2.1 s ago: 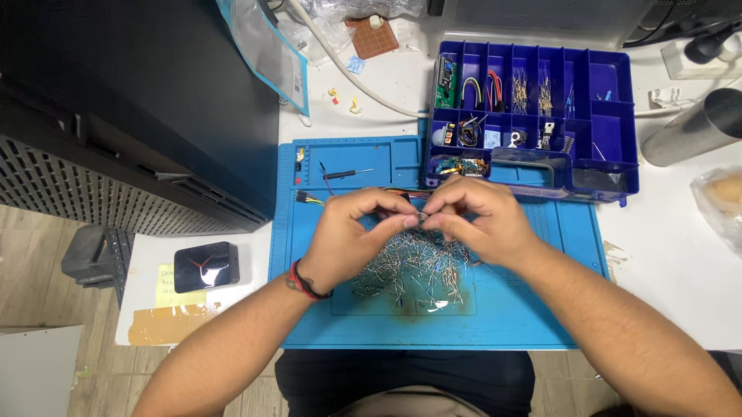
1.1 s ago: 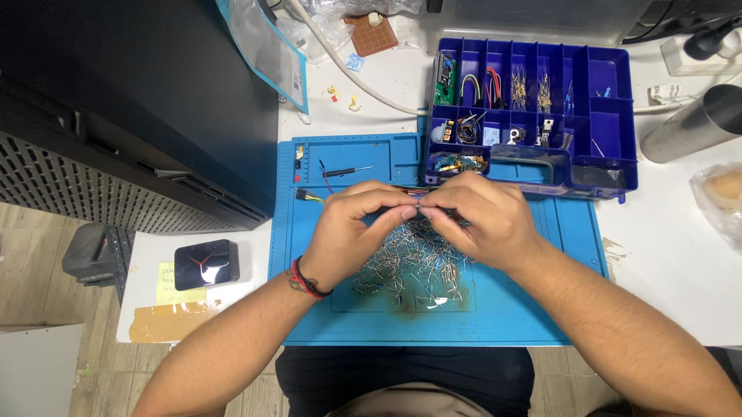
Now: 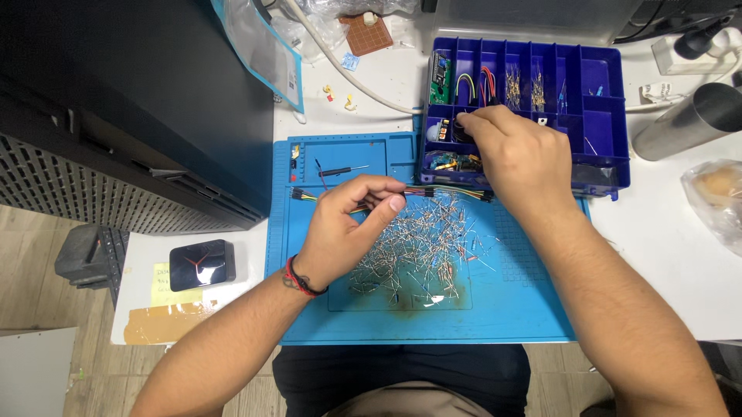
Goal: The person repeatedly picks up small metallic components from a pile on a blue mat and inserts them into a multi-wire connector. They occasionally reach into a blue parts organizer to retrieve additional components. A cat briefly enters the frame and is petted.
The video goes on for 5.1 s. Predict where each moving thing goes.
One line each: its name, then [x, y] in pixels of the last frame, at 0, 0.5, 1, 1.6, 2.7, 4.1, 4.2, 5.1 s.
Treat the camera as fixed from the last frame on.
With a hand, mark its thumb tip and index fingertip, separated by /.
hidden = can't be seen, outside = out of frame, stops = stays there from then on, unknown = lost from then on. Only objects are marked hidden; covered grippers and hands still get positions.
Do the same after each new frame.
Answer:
thin red wire: [320, 176] [320, 176] [320, 176] hidden [391, 164] [381, 207] [390, 217] [404, 197]
left hand: [402, 200]/[405, 185] [400, 198]/[404, 187] [389, 188]/[393, 178] [353, 168]/[355, 150] [370, 180]/[368, 177] [354, 182]/[364, 162] [370, 179]/[376, 161] [398, 199]/[410, 181]
right hand: [476, 125]/[466, 122] [464, 160]/[464, 139] [461, 163]/[463, 143] [460, 160]/[461, 138] [425, 185]/[427, 150] [412, 242]/[409, 241] [421, 261]/[410, 250] [415, 217]/[410, 214]

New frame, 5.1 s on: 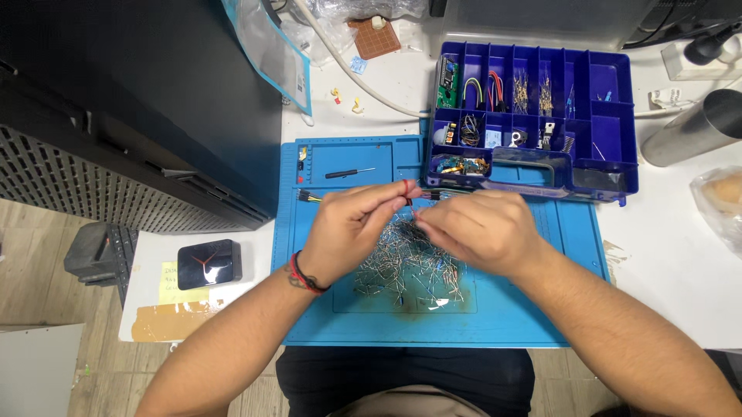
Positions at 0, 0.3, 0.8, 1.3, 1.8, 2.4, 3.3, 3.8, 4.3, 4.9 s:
thin red wire: [410, 199] [420, 206] [418, 216] [417, 212] [420, 205] [417, 213] [468, 129] [466, 129] [465, 133] [472, 130]
left hand: [404, 202]/[416, 183] [417, 222]/[432, 201] [412, 220]/[418, 206] [407, 213]/[415, 206] [409, 210]/[409, 206] [408, 214]/[413, 207] [409, 211]/[415, 200] [398, 254]/[409, 254] outside [411, 228]/[401, 225]
right hand: [421, 219]/[416, 217] [429, 204]/[422, 201] [425, 210]/[423, 209] [425, 208]/[424, 207] [437, 202]/[428, 197] [422, 214]/[419, 208] [483, 129]/[471, 121] [480, 160]/[468, 136] [489, 162]/[469, 127] [464, 224]/[467, 213]

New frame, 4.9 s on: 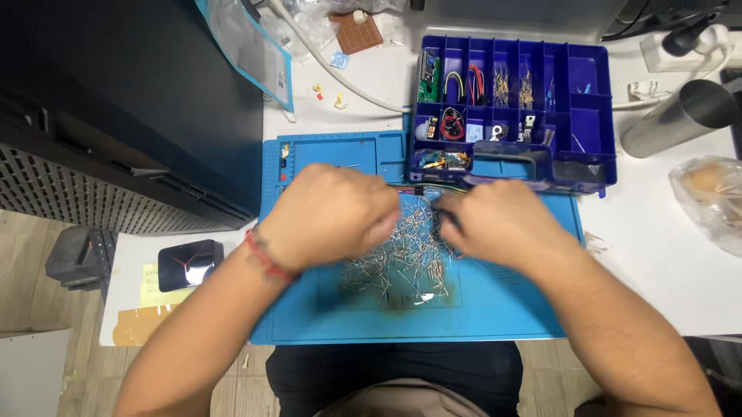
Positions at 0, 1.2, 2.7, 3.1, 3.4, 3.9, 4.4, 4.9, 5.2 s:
left hand: [391, 223]/[382, 221] [382, 196]/[380, 193] [354, 233]/[357, 217] [368, 237]/[369, 232] [372, 239]/[371, 233] [373, 238]/[373, 233] [377, 234]/[375, 231] [390, 198]/[391, 199] [393, 195]/[395, 197]
right hand: [445, 219]/[449, 207] [438, 216]/[442, 210] [395, 249]/[398, 234] [411, 249]/[403, 218] [405, 245]/[405, 226] [406, 243]/[407, 233] [402, 231]/[410, 230] [411, 209]/[409, 191] [411, 200]/[413, 191]

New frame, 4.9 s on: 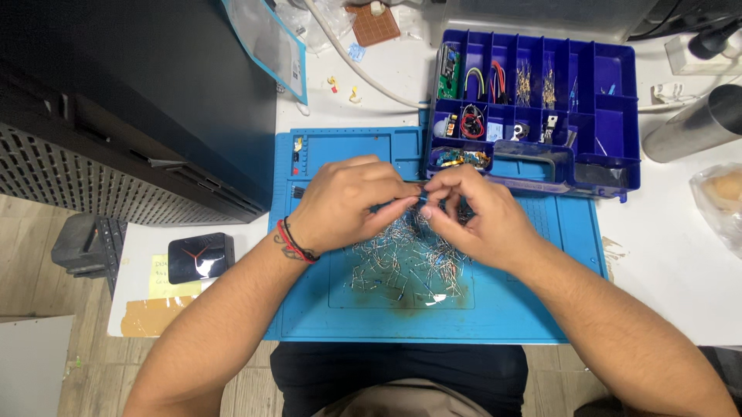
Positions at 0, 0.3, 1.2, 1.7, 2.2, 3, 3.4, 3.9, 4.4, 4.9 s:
left hand: [411, 198]/[412, 200] [414, 196]/[417, 198] [424, 203]/[433, 197] [420, 199]/[432, 198] [420, 195]/[426, 167] [417, 225]/[423, 215] [421, 247]/[442, 234] [427, 234]/[422, 227] [431, 215]/[436, 208] [436, 215]/[439, 207]
right hand: [429, 210]/[429, 191] [432, 201]/[433, 193] [440, 195]/[438, 195] [439, 195]/[435, 194] [494, 151]/[492, 150] [565, 95]/[566, 81] [483, 148]/[483, 144] [463, 171]/[461, 169] [441, 216]/[445, 206] [445, 206]/[445, 205]

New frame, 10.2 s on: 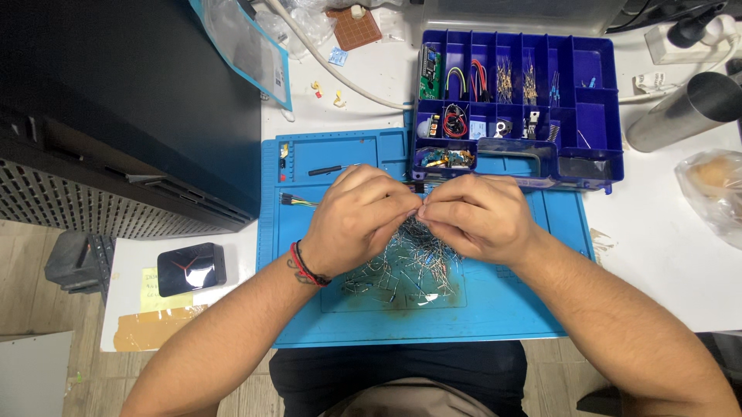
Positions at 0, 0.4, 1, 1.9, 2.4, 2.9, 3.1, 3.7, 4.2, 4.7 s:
small component with thin metal leads: [421, 207] [437, 206] [420, 211] [422, 203] stops
left hand: [412, 206]/[422, 203] [409, 197]/[417, 181] [417, 217]/[414, 212] [416, 208]/[420, 201] [413, 207]/[415, 206] [419, 213]/[422, 205] stops
right hand: [423, 210]/[425, 217] [437, 213]/[439, 209] [416, 211]/[422, 205] [428, 198]/[425, 198] stops

